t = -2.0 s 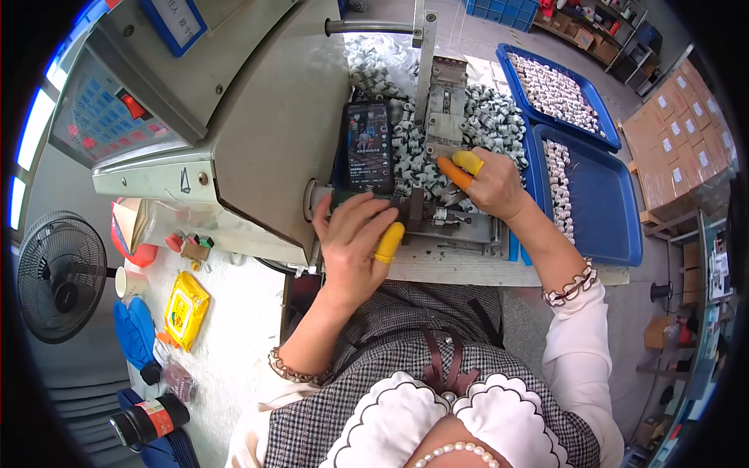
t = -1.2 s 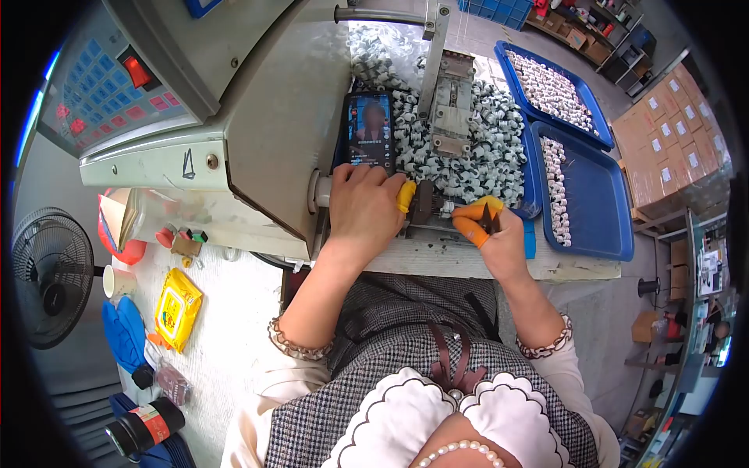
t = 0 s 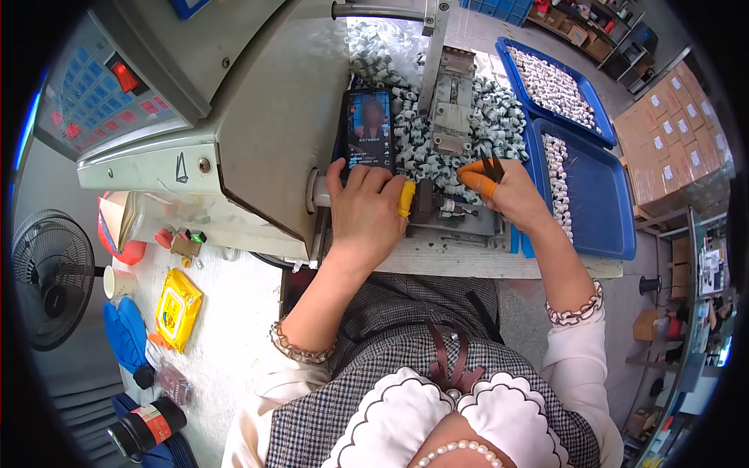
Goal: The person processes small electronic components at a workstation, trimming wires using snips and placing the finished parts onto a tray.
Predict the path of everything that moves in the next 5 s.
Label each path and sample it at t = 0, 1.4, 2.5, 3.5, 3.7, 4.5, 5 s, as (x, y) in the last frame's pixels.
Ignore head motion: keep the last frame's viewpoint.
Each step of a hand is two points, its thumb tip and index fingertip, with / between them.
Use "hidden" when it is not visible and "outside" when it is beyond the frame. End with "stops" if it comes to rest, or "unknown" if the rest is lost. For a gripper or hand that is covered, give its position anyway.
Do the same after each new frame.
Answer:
dark metal snips: (493, 173) (481, 216) hidden (505, 234) (524, 192) (534, 158) (526, 170)
small white coil bobbin: (448, 207) (448, 207) hidden (480, 209) (503, 184) (524, 157) hidden
left hand: (389, 203)/(401, 179) (393, 199)/(402, 181) (440, 216)/(456, 203) (470, 213)/(469, 199) (430, 209)/(434, 190) (387, 212)/(386, 173) (391, 208)/(399, 172)
right hand: (465, 180)/(462, 176) (471, 225)/(471, 202) (466, 168)/(456, 174) (489, 218)/(495, 184) (509, 191)/(512, 177) (531, 164)/(528, 153) (502, 178)/(493, 170)

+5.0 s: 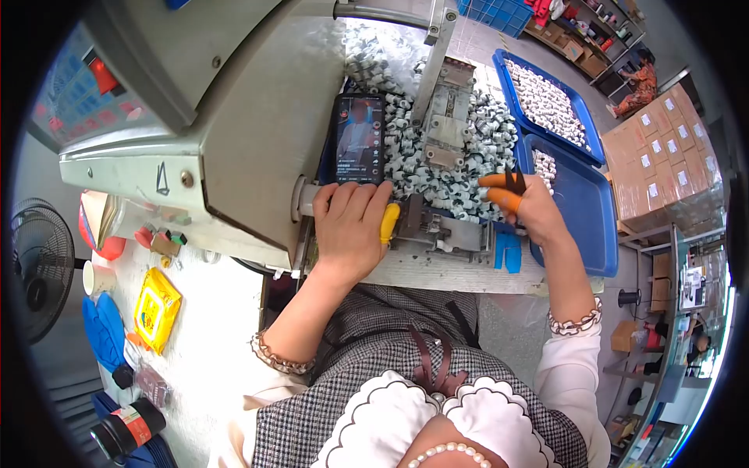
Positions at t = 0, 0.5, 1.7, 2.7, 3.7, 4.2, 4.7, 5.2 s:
dark metal snips: (515, 187) (469, 217) (467, 217) hidden (493, 208) (471, 242) (470, 226) (478, 188)
small white coil bobbin: (482, 193) (434, 220) stops
left hand: (377, 219)/(387, 183) (373, 216)/(380, 181) (372, 216)/(378, 181) (402, 240)/(404, 220) (374, 215)/(388, 192) (379, 202)/(385, 194) (378, 210)/(390, 194) (376, 210)/(388, 194)
right hand: (490, 194)/(482, 185) (446, 223)/(445, 208) (442, 226)/(444, 210) (453, 180)/(446, 169) (459, 209)/(455, 204) (438, 244)/(439, 234) (443, 225)/(447, 214) (452, 192)/(455, 190)

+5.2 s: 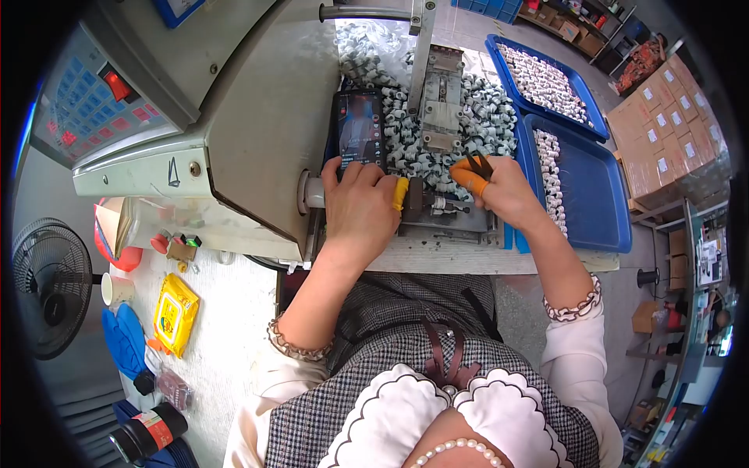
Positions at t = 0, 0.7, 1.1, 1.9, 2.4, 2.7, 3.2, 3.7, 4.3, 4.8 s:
dark metal snips: (481, 170) (451, 158) (454, 174) (461, 215) (478, 217) (487, 219) (530, 201) (512, 195) (565, 165) (544, 172)
small white coil bobbin: (439, 205) (439, 205) (439, 205) (439, 205) (448, 212) (453, 217) (470, 199) (494, 186) (557, 161) hidden
left hand: (382, 199)/(392, 182) (378, 200)/(391, 187) (384, 199)/(394, 183) (384, 193)/(387, 187) (434, 212)/(449, 200) (433, 214)/(448, 200) (457, 210)/(462, 199) (394, 202)/(397, 182) (377, 210)/(378, 182) (378, 207)/(384, 180)
right hand: (456, 175)/(459, 174) (426, 173)/(427, 178) (468, 191)/(454, 180) (450, 225)/(456, 194) (453, 169)/(449, 173) (468, 220)/(460, 203) (510, 184)/(506, 174) (501, 193)/(504, 178) (559, 161)/(561, 158) (486, 138)/(481, 126)

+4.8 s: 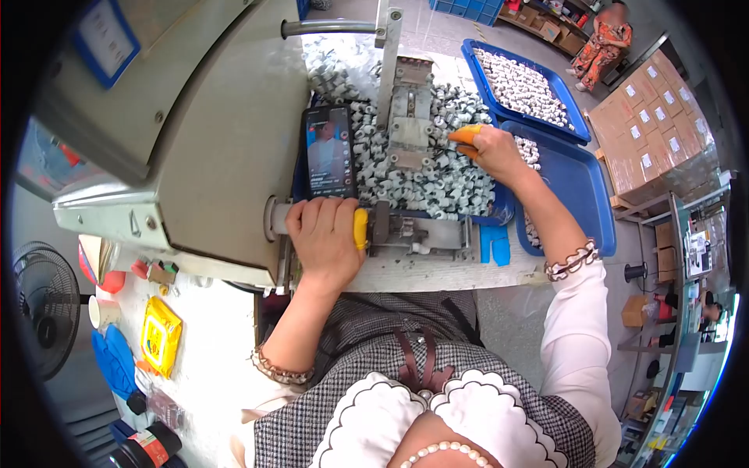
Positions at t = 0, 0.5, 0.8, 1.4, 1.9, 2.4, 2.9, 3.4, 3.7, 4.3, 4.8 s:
dark metal snips: (522, 182) (470, 206) (448, 211) (434, 210) (422, 222) (418, 213) (441, 198) (445, 212) (448, 221) (453, 239) (458, 236)
small white coil bobbin: (452, 143) (439, 187) (426, 227) (404, 228) (404, 226) (403, 221) (404, 227) (406, 233) stops
left hand: (349, 228)/(352, 201) (421, 223)/(424, 213) (373, 228)/(385, 210) (349, 228)/(354, 199) (342, 227)/(348, 201) (349, 226)/(344, 216) (397, 240)/(408, 223) (343, 229)/(349, 204) (349, 211)/(356, 187) (356, 219)/(364, 203) (355, 217)/(361, 206)
right hand: (460, 149)/(455, 137) (438, 215)/(422, 195) (424, 228)/(421, 205) (412, 225)/(414, 211) (405, 231)/(407, 217) (404, 224)/(404, 212) (424, 201)/(419, 180) (405, 182)/(402, 179) (407, 191)/(409, 184) (420, 243)/(420, 232) (425, 241)/(428, 228)

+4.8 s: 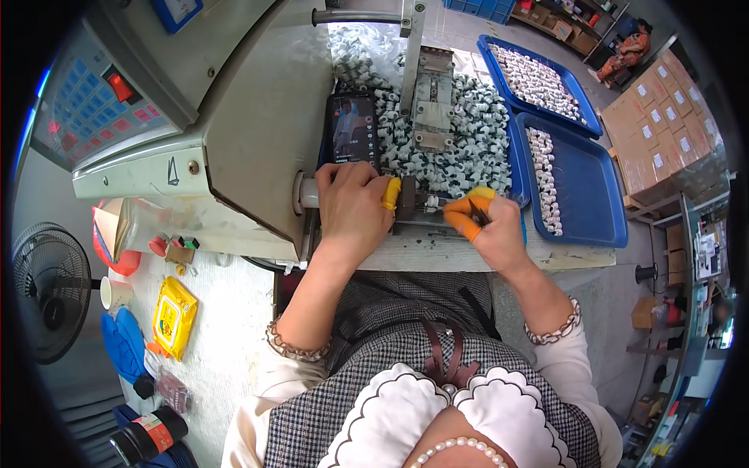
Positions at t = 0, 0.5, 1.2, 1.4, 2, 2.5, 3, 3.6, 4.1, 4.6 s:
dark metal snips: (479, 215) (476, 170) (446, 158) (470, 176) (460, 209) (441, 216) (451, 200) (462, 183) (495, 212) (480, 252)
small white coil bobbin: (432, 204) (432, 204) (432, 204) (432, 204) (432, 204) (432, 204) hidden hidden (419, 198) (461, 225)
green machine spindle: (348, 194) (346, 194) (345, 195) (345, 194) (347, 194) (335, 201) (324, 200) stops
left hand: (380, 195)/(385, 185) (374, 198)/(384, 181) (376, 198)/(386, 185) (377, 199)/(388, 186) (373, 194)/(383, 183) (388, 194)/(391, 184) (398, 213)/(418, 203) (416, 212)/(434, 208) (404, 204)/(395, 196) (428, 230)/(430, 216)
right hand: (448, 219)/(450, 207) (448, 180)/(448, 175) (421, 180)/(421, 181) (451, 147)/(434, 174) (449, 223)/(452, 196) (431, 225)/(431, 198) (427, 171)/(427, 174) (436, 190)/(431, 181) (478, 202)/(464, 189) (471, 237)/(474, 214)

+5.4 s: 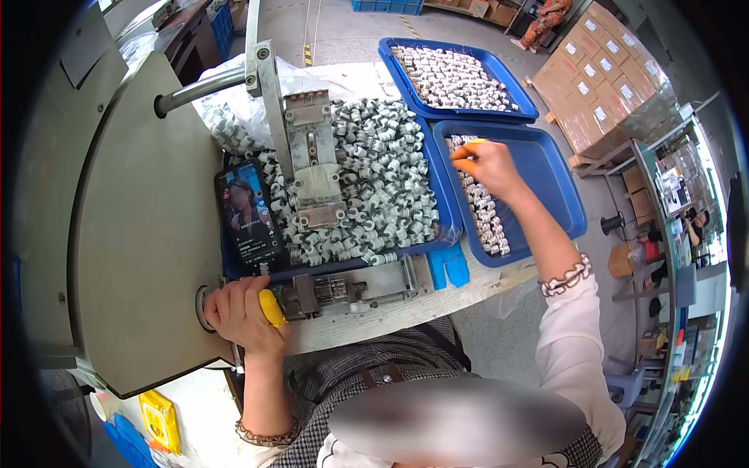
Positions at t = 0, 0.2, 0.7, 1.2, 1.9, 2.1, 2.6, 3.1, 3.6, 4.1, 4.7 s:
dark metal snips: (468, 158) (454, 170) (406, 212) (341, 269) hidden hidden hidden hidden hidden hidden hidden
small white coil bobbin: hidden hidden (380, 225) (323, 282) hidden hidden hidden hidden hidden hidden hidden
green machine spindle: (242, 307) (240, 305) (240, 303) (239, 299) (247, 308) (249, 309) (245, 307) (236, 303) (222, 307) (208, 302) (202, 300)
left hand: (290, 309)/(260, 278) (285, 306)/(260, 279) (269, 303)/(263, 282) (266, 298)/(261, 280) (329, 309)/(338, 287) (331, 300)/(340, 284) (281, 308)/(275, 289) (276, 288)/(262, 284) (268, 287)/(251, 286) (259, 289)/(236, 285) (254, 287)/(222, 283)
right hand: (457, 164)/(456, 156) (421, 172)/(417, 166) (388, 230)/(380, 210) (334, 288)/(334, 273) (339, 235)/(318, 229) (335, 236)/(317, 231) (331, 249)/(325, 241) (331, 270)/(321, 253) (323, 271)/(318, 256) (312, 275)/(309, 259) (308, 276)/(303, 259)

